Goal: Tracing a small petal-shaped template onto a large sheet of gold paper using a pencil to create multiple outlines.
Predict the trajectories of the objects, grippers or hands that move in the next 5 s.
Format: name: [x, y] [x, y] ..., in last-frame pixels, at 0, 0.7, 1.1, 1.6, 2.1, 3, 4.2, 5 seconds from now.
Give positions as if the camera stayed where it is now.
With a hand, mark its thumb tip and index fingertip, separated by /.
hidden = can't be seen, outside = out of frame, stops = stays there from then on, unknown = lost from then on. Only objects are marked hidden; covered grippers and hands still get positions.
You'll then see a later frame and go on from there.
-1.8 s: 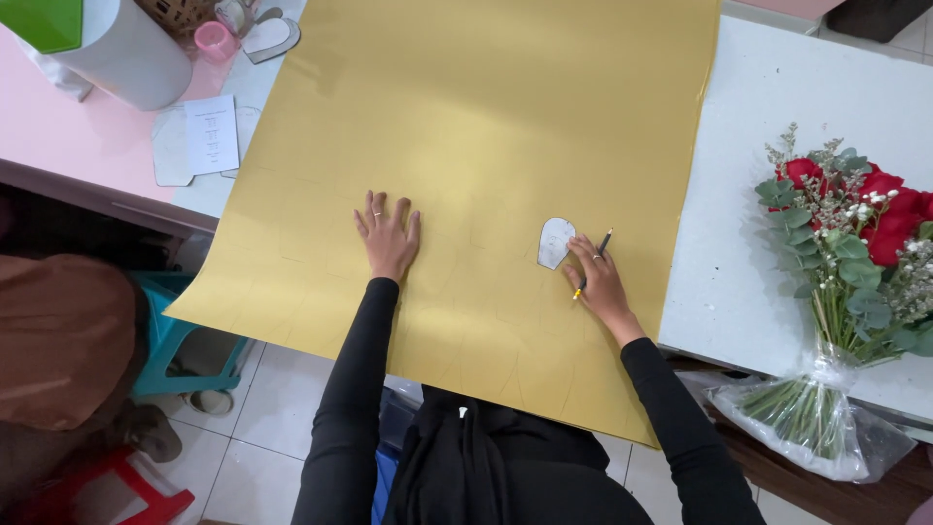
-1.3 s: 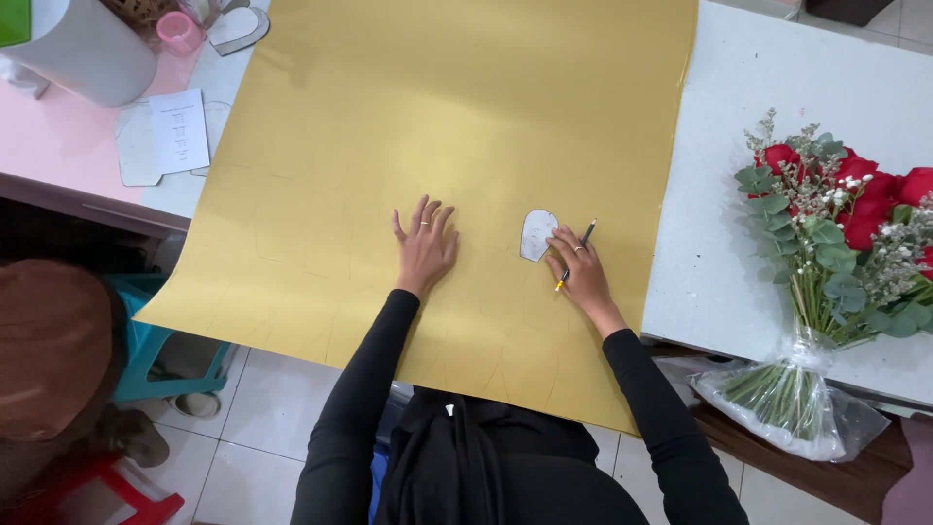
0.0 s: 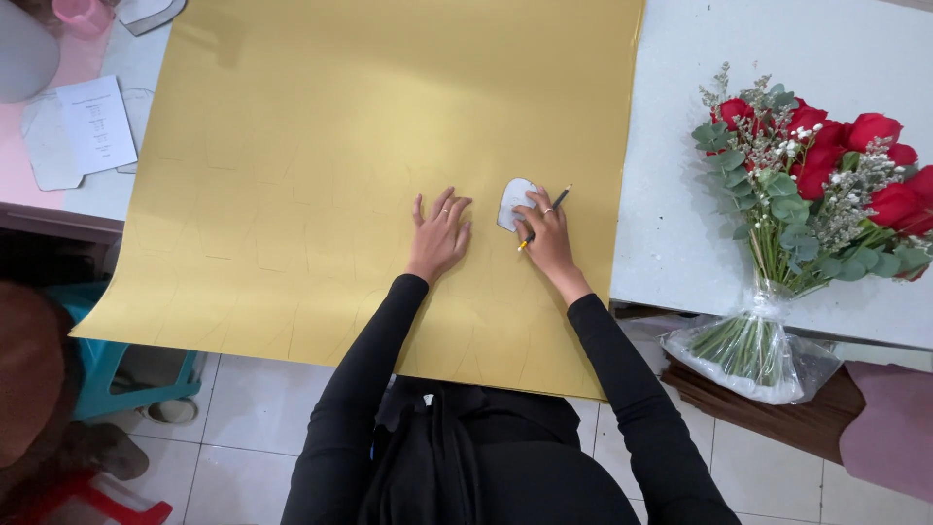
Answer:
white petal-shaped template: [516, 204] [502, 206] [500, 206] [501, 206] [499, 207] [482, 204] [483, 202] [487, 198]
black pencil with yellow end: [544, 219] [532, 217] [532, 218] [533, 219] [532, 219] [515, 217] [508, 196] [486, 204]
left hand: [471, 224]/[476, 203] [467, 230]/[480, 212] [456, 223]/[463, 205] [456, 223]/[463, 208] [451, 222]/[459, 208] [428, 216]/[440, 204] [512, 243]/[495, 216] [516, 245]/[505, 219]
right hand: [519, 216]/[518, 208] [503, 225]/[499, 214] [503, 225]/[498, 214] [506, 222]/[499, 214] [506, 223]/[498, 215] [490, 220]/[482, 213] [519, 172]/[497, 186] [468, 184]/[474, 209]

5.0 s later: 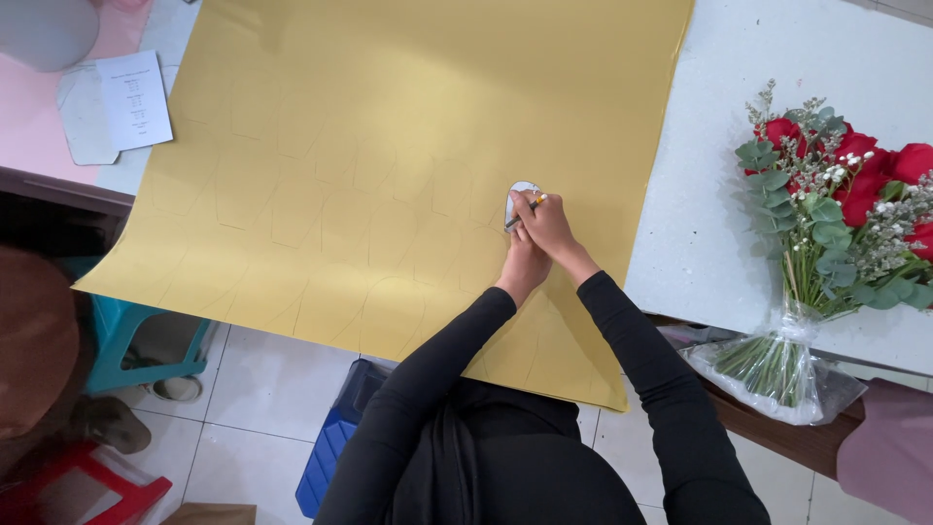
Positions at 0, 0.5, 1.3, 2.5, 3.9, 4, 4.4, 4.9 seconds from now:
white petal-shaped template: [520, 204] [519, 208] [524, 211] [520, 211] [546, 196] [549, 196] [546, 196] [537, 214]
black pencil with yellow end: [526, 213] [533, 193] [561, 196] [537, 264] [569, 215] [571, 218] [559, 219] [561, 229]
left hand: [544, 253]/[535, 226] [541, 247]/[529, 220] [508, 225]/[518, 223] [511, 225]/[515, 222] [480, 192]/[498, 184] [468, 184]/[487, 172] [442, 173]/[448, 146] [462, 180]/[467, 163]
right hand: [510, 192]/[513, 217] [519, 174]/[520, 199] [554, 175]/[550, 195] [527, 245]/[515, 251] [535, 216]/[540, 196] [540, 214]/[545, 194] [539, 214]/[543, 194] [533, 234]/[534, 213]

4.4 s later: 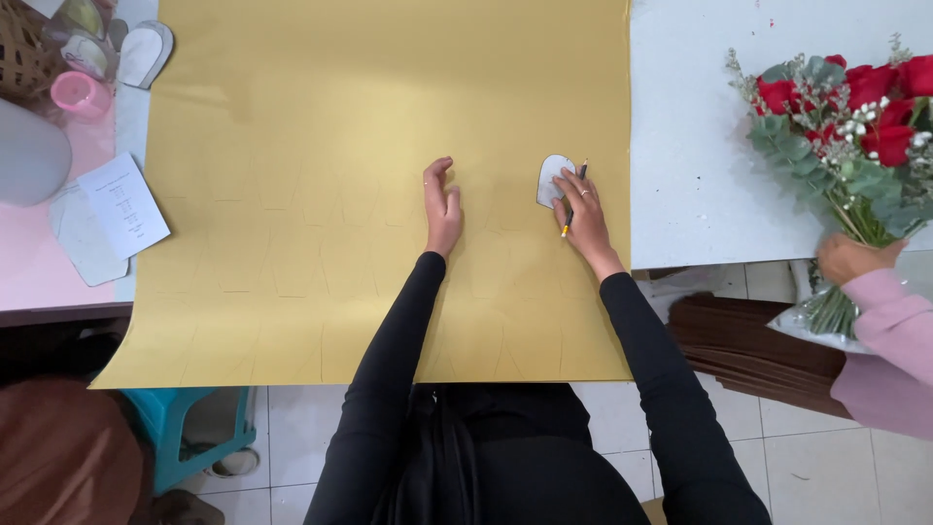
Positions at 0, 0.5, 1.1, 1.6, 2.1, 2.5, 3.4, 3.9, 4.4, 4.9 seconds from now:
white petal-shaped template: [555, 181] [551, 201] stops
black pencil with yellow end: [574, 200] [578, 208] [580, 208] [583, 207] [583, 208] [582, 207] [614, 197] [574, 194] [565, 196] [563, 203]
left hand: [453, 189]/[452, 162] [472, 190]/[473, 172] [476, 192]/[478, 182] [476, 194]/[480, 186] [480, 195]/[487, 190] [533, 209]/[550, 199] [563, 244]/[565, 213] [578, 240]/[569, 212] [581, 241]/[576, 217] [579, 239]/[576, 219]
right hand: [553, 200]/[552, 179] [552, 221]/[548, 200] [554, 222]/[548, 203] [555, 223]/[550, 205] [553, 225]/[550, 207] [553, 226]/[550, 205] [587, 202]/[582, 180] [559, 175]/[557, 200] [547, 183]/[552, 205] [546, 194]/[555, 216]

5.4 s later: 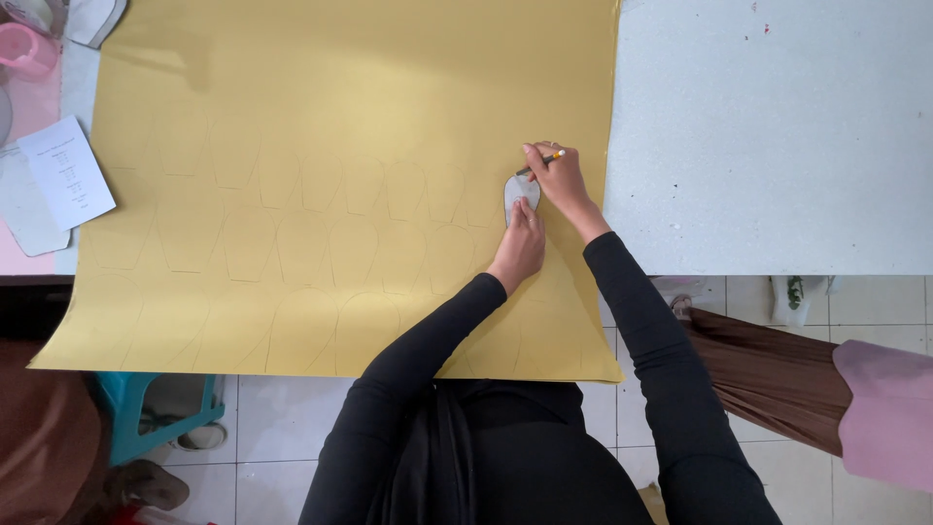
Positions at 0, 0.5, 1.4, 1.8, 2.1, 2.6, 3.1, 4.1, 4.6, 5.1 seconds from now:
white petal-shaped template: [522, 201] [517, 204] [518, 204] [518, 203] [519, 203] [548, 196] [554, 205] stops
black pencil with yellow end: [541, 163] [557, 205] [540, 240] [559, 239] [575, 228] [577, 204] [585, 212] [584, 213] [614, 207] [573, 197]
left hand: [539, 239]/[530, 212] [505, 224]/[516, 214] [493, 217]/[515, 218] [493, 218]/[515, 218] [492, 221]/[516, 217] [484, 222]/[506, 200] [484, 223]/[503, 204] [513, 208]/[533, 197] [562, 240]/[564, 220] [585, 253]/[573, 229]
right hand: [522, 149]/[524, 173] [540, 186]/[543, 206] [530, 221]/[522, 236] [546, 223]/[538, 239] [569, 215]/[549, 215] [547, 212]/[552, 190] [553, 223]/[558, 198] [553, 224]/[558, 200] [590, 203]/[585, 185] [559, 179]/[550, 209]

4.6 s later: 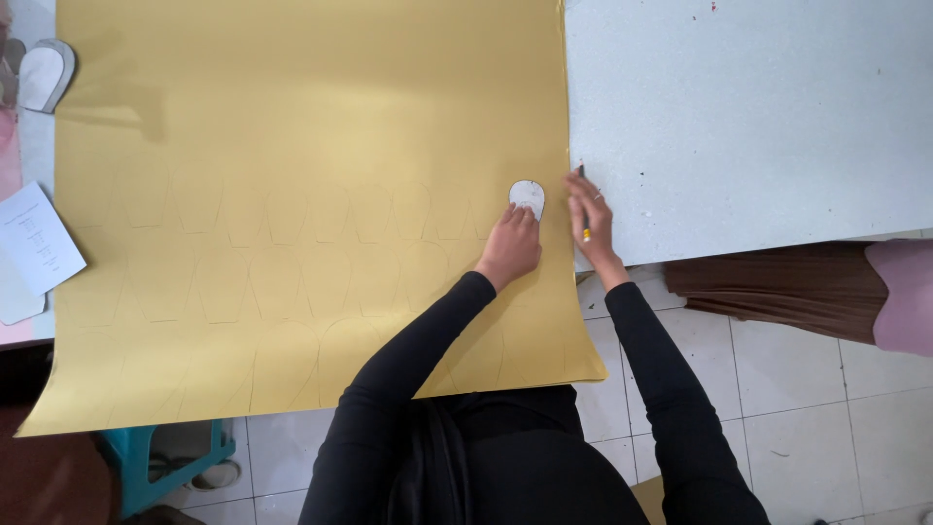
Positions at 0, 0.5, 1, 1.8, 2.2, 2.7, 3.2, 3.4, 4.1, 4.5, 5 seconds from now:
white petal-shaped template: [526, 204] [527, 207] [527, 206] [529, 205] [530, 206] [530, 206] [530, 207] [529, 206] [530, 206] [521, 190] [550, 243]
black pencil with yellow end: [583, 203] [540, 198] [530, 203] [535, 176] [568, 184] [566, 231] [566, 235] [551, 233] [601, 220] [540, 209] [574, 251]
left hand: [538, 240]/[538, 220] [563, 250]/[549, 228] [562, 251]/[553, 234] [549, 246]/[538, 224] [523, 238]/[528, 217] [513, 233]/[532, 221] [510, 232]/[532, 223] [510, 231]/[532, 223] [508, 232]/[531, 222] [472, 225]/[497, 200] [465, 220]/[465, 194]
right hand: [559, 202]/[551, 185] [524, 182]/[519, 212] [514, 190]/[517, 219] [518, 162]/[522, 186] [554, 165]/[550, 187] [558, 210]/[549, 235] [559, 213]/[547, 236] [546, 212]/[535, 235] [602, 202]/[575, 211] [513, 223]/[517, 192] [554, 247]/[552, 245]

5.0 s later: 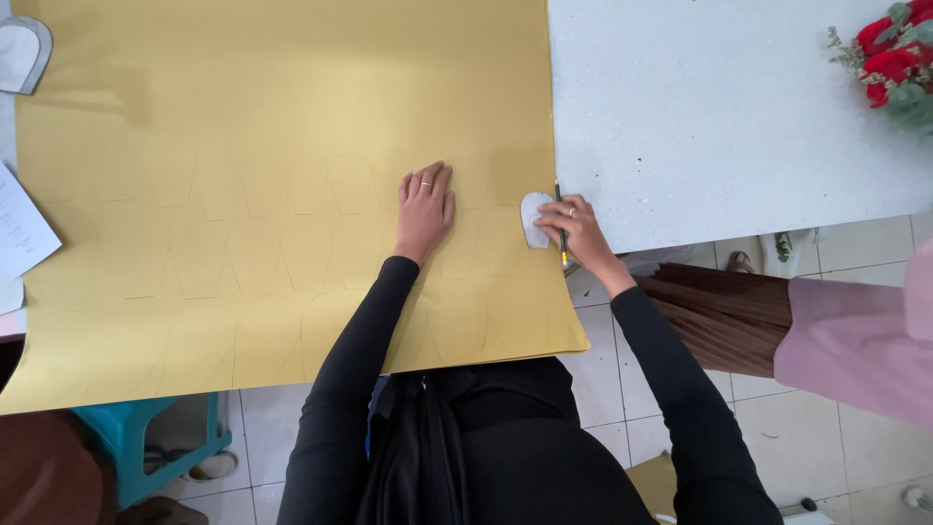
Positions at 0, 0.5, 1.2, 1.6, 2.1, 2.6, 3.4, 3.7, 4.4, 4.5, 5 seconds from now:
white petal-shaped template: [536, 219] [538, 225] [540, 223] [542, 223] [541, 246] [543, 242] [542, 219] stops
black pencil with yellow end: [561, 226] [572, 239] [578, 232] [581, 231] [584, 238] [585, 235] [584, 226] [581, 225] [585, 226] [588, 232] [577, 235]
left hand: [450, 196]/[450, 170] [453, 196]/[452, 171] [501, 230]/[512, 211] [510, 239]/[528, 220] [506, 247]/[526, 240] [504, 249]/[527, 239] [501, 249]/[527, 225] [499, 245]/[519, 221] [502, 249]/[526, 227] stops
right hand: [540, 223]/[538, 221] [540, 248]/[543, 219] [540, 245]/[553, 210] [541, 247]/[559, 212] [546, 256]/[559, 240] [544, 251]/[556, 219] [554, 223]/[562, 207] [544, 229]/[557, 213] [549, 230]/[558, 211] [565, 226]/[566, 207] [543, 233]/[552, 215]

